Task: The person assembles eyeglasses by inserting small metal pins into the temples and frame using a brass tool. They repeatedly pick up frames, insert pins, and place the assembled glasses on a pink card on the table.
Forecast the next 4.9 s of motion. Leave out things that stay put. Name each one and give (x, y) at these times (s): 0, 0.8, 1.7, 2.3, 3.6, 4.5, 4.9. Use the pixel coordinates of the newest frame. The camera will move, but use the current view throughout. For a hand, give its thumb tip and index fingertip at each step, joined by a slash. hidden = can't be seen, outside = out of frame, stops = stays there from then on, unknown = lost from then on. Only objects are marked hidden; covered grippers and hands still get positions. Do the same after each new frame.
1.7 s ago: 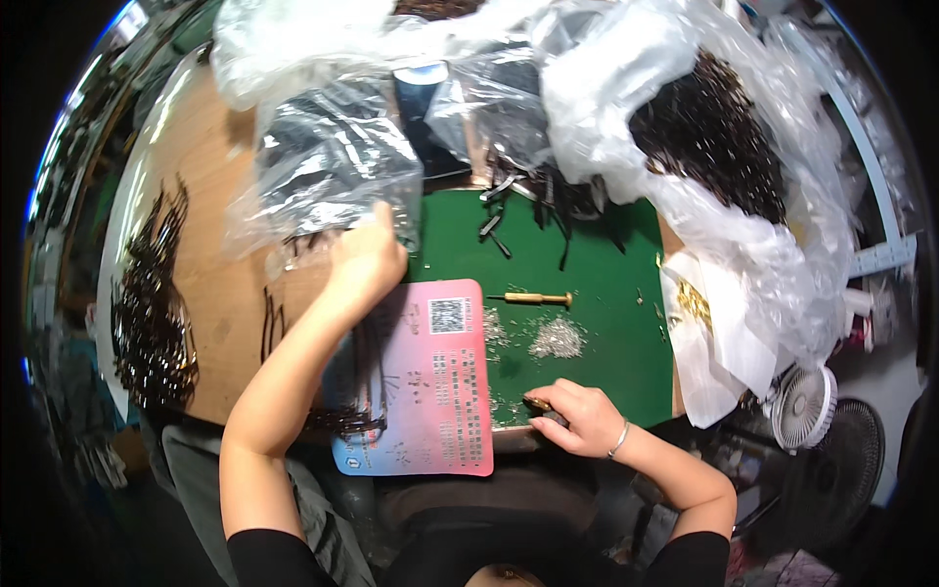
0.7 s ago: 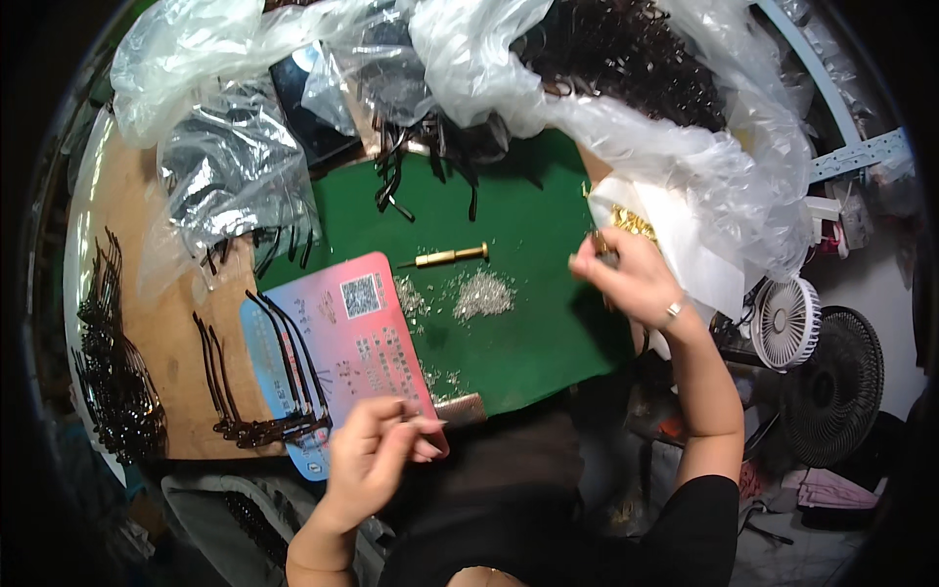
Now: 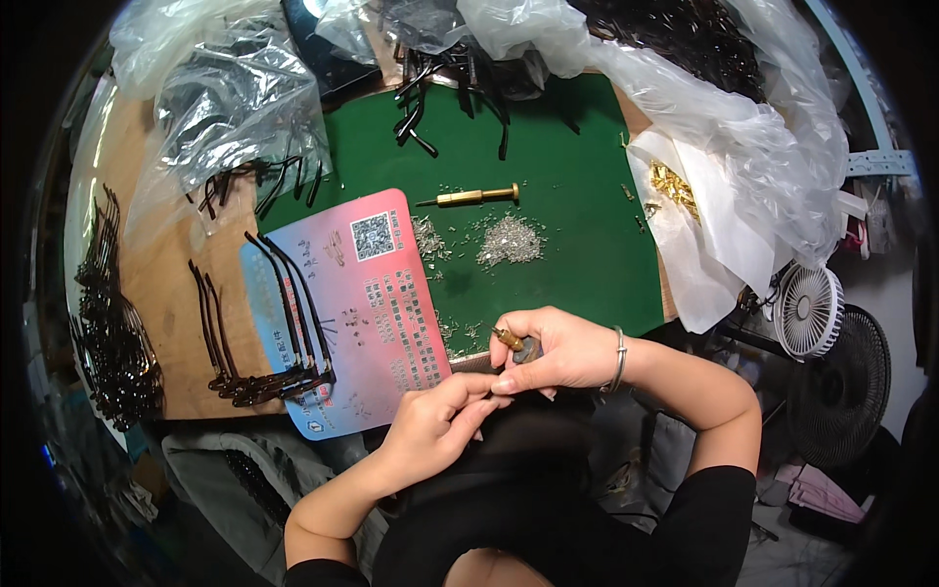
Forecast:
brass-tipped tool with blue-green handle: (519, 345) (564, 310) (560, 316) (475, 363) (523, 353) (528, 325) (530, 322)
dark eyeglass temple: (486, 396) (462, 353) (453, 370) (444, 348) (430, 353) hidden hidden
black curved eyeglass temples: hidden hidden hidden hidden hidden (416, 122) (415, 145)
left hand: (490, 404)/(500, 385) (454, 357)/(460, 333) (445, 369)/(451, 343) (445, 357)/(443, 331) (428, 349)/(432, 336) (403, 153)/(383, 134) (396, 77)/(380, 64)
right hand: (495, 391)/(502, 370) (552, 328)/(530, 296) (553, 335)/(526, 302) (487, 381)/(460, 354) (503, 366)/(492, 333) (513, 338)/(506, 316) (521, 337)/(516, 318)

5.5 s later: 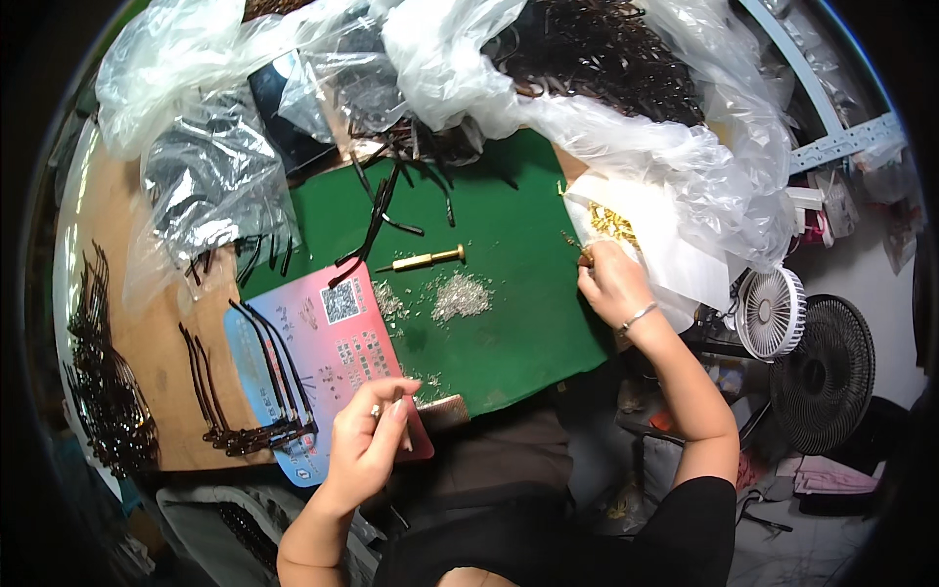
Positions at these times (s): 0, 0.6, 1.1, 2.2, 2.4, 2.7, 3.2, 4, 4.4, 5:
brass-tipped tool with blue-green handle: (587, 258) (485, 368) (472, 387) (496, 347) (499, 347) (496, 346) (430, 400) (429, 392) (489, 248) (564, 71)
dark eyeglass temple: (399, 402) (454, 422) (438, 438) (408, 394) (409, 394) (395, 396) (398, 396) (400, 391) (356, 385) (372, 461)
left hand: (402, 402)/(411, 384) (459, 425)/(467, 401) (444, 423)/(454, 394) (404, 400)/(407, 377) (405, 401)/(407, 378) (399, 400)/(402, 378) (406, 395)/(403, 371) (401, 391)/(401, 366) (369, 381)/(354, 344) (371, 434)/(373, 368)
right hand: (583, 271)/(590, 263) (462, 411)/(475, 392) (443, 423)/(452, 380) (485, 364)/(465, 335) (487, 363)/(468, 334) (487, 364)/(463, 334) (440, 413)/(420, 388) (420, 400)/(410, 380) (460, 393)/(445, 359) (554, 98)/(562, 100)

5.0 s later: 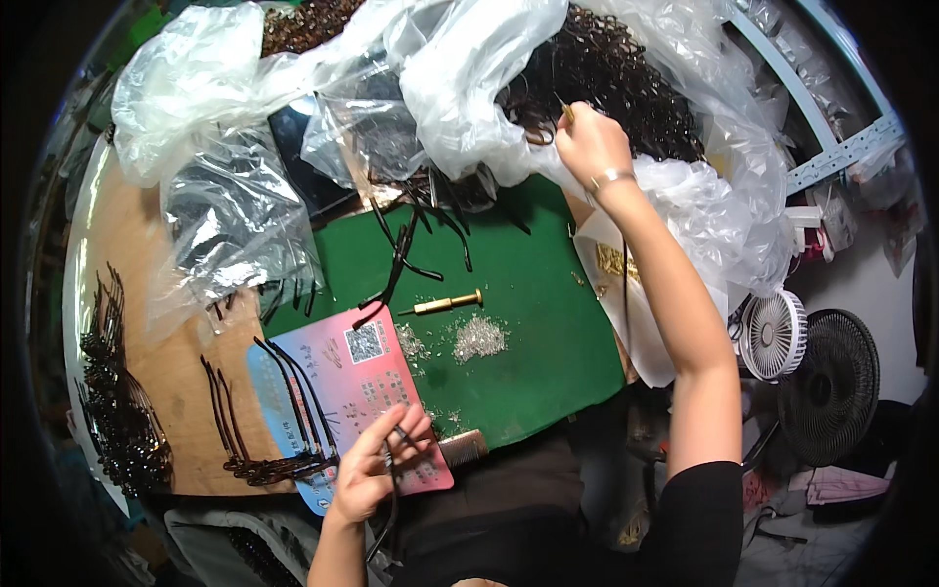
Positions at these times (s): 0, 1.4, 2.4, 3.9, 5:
brass-tipped tool with blue-green handle: (568, 114) (464, 440) (491, 419) (457, 416) (494, 410)
dark eyeglass temple: hidden (393, 466) (399, 485) (404, 495) (340, 464)
dark eyeglass temple: (393, 492) (316, 439) (370, 468) (352, 440) (327, 388)
dark brown eyeglass frame front: (543, 126) (429, 453) (424, 469) (428, 477) (404, 423)
left hand: (392, 467)/(394, 405) (374, 414)/(371, 410) (402, 424)/(403, 415) (408, 421)/(409, 415) (380, 440)/(387, 431)
right hand: (559, 142)/(566, 143) (468, 461)/(446, 418) (497, 427)/(464, 408) (466, 432)/(444, 416) (489, 429)/(463, 408)

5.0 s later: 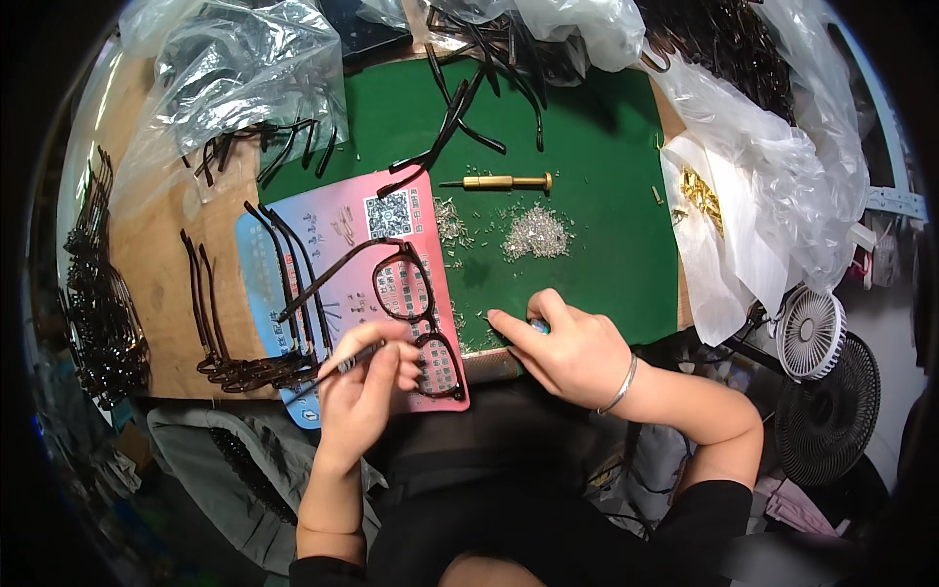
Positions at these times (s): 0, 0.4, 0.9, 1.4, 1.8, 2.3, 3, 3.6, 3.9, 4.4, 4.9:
brass-tipped tool with blue-green handle: (537, 326) (533, 329) (529, 323) (539, 312) (538, 311) (536, 342) (502, 371) (492, 372) (488, 370) (517, 345) (528, 329)
dark eyeglass temple: (336, 371) (412, 506) (356, 429) (357, 402) (447, 482) (404, 461) (405, 460) (407, 466) (401, 462) (386, 317) (298, 271)
dark eyeglass temple: (332, 270) (332, 270) (332, 270) (332, 270) (325, 311) (312, 238) (307, 236) (304, 234) (305, 230) (323, 251) (285, 276)
dark brown eyeglass frame front: (424, 324) (424, 324) (424, 324) (424, 324) (413, 325) (410, 308) (413, 306) (413, 306) (414, 304) (319, 402) (267, 378)
left hand: (392, 344)/(402, 332) (454, 434)/(449, 415) (373, 357)/(370, 339) (381, 374)/(377, 353) (459, 407)/(457, 395) (450, 390)/(437, 385) (435, 381)/(435, 382) (442, 382)/(432, 386) (443, 380)/(433, 387) (379, 463)/(339, 469) (309, 377)/(289, 377)
right hand: (525, 348)/(502, 316) (524, 345)/(501, 314) (522, 337)/(495, 306) (524, 331)/(494, 297) (522, 335)/(492, 301) (521, 370)/(490, 350) (498, 388)/(455, 380) (484, 387)/(464, 365) (483, 378)/(463, 363) (523, 363)/(507, 324) (530, 347)/(516, 315)

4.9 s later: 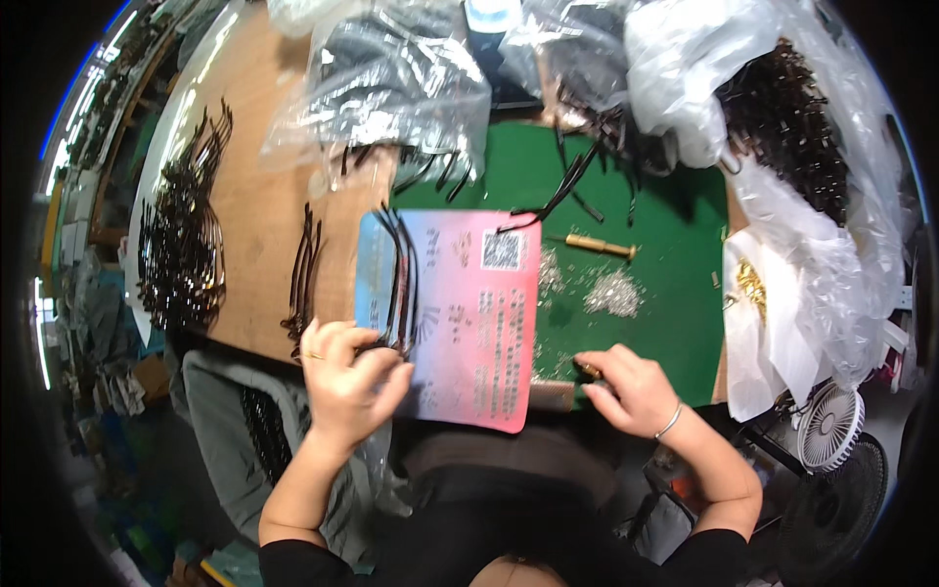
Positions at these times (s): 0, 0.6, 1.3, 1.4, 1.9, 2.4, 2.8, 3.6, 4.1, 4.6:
brass-tipped tool with blue-green handle: (591, 371) (586, 369) (731, 287) (732, 287) (620, 391) (607, 401) (589, 391) (627, 356) (597, 368) (560, 381)
dark brown eyeglass frame front: (359, 349) (377, 329) stops
dark eyeglass temple: hidden hidden (488, 337) (502, 353) (555, 412) (554, 432) (548, 432) (528, 376) (524, 359) (531, 363)
left hand: (396, 360)/(379, 355) (459, 129)/(431, 105) (493, 355)/(505, 334) (512, 362)/(522, 328) (550, 424)/(567, 405) (549, 437)/(570, 426) (544, 436)/(566, 417) (524, 383)/(538, 361) (522, 368)/(530, 348) (528, 368)/(536, 345)
right hand: (589, 388)/(585, 358) (578, 381)/(576, 356) (712, 288)/(723, 289) (713, 285)/(723, 291) (594, 406)/(596, 394) (577, 432)/(572, 413) (564, 434)/(564, 398) (613, 370)/(606, 331) (605, 375)/(597, 337) (554, 391)/(549, 359)

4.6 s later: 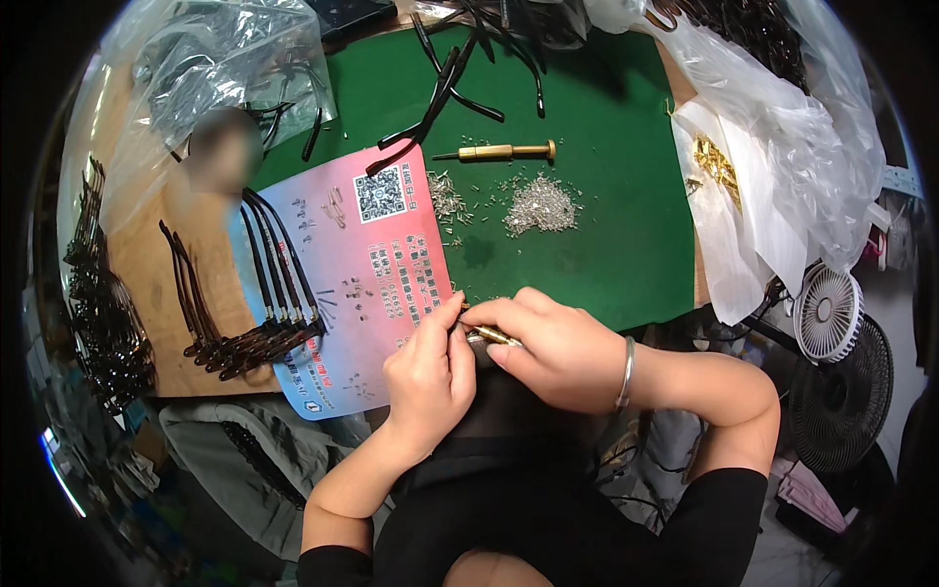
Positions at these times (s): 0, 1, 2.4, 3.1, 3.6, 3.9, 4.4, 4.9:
brass-tipped tool with blue-green handle: (496, 336) (512, 356) (533, 325) (584, 292) (692, 145) (695, 147) (576, 314) (582, 345)
dark eyeglass temple: (458, 320) (453, 314) (489, 356) (444, 350) (406, 345) (442, 345) (474, 374) (477, 390)
dark eyeglass temple: hidden hidden hidden (401, 17) (432, 381) (453, 383) (492, 399) (517, 400)
black curved eyeglass temples: (428, 114) (428, 114) (428, 114) (442, 79) (433, 89) stops
left hand: (456, 326)/(456, 297) (451, 322)/(452, 290) (495, 366)/(501, 360) (400, 47)/(380, 19) (447, 332)/(455, 309) (480, 339)/(489, 315) (511, 368)/(527, 338) (519, 404)/(537, 394)
right hand: (492, 350)/(473, 313) (484, 329)/(460, 325) (507, 352)/(516, 336) (564, 314)/(564, 297) (688, 176)/(691, 168) (684, 179)/(686, 171) (543, 341)/(548, 323) (549, 396)/(554, 384)

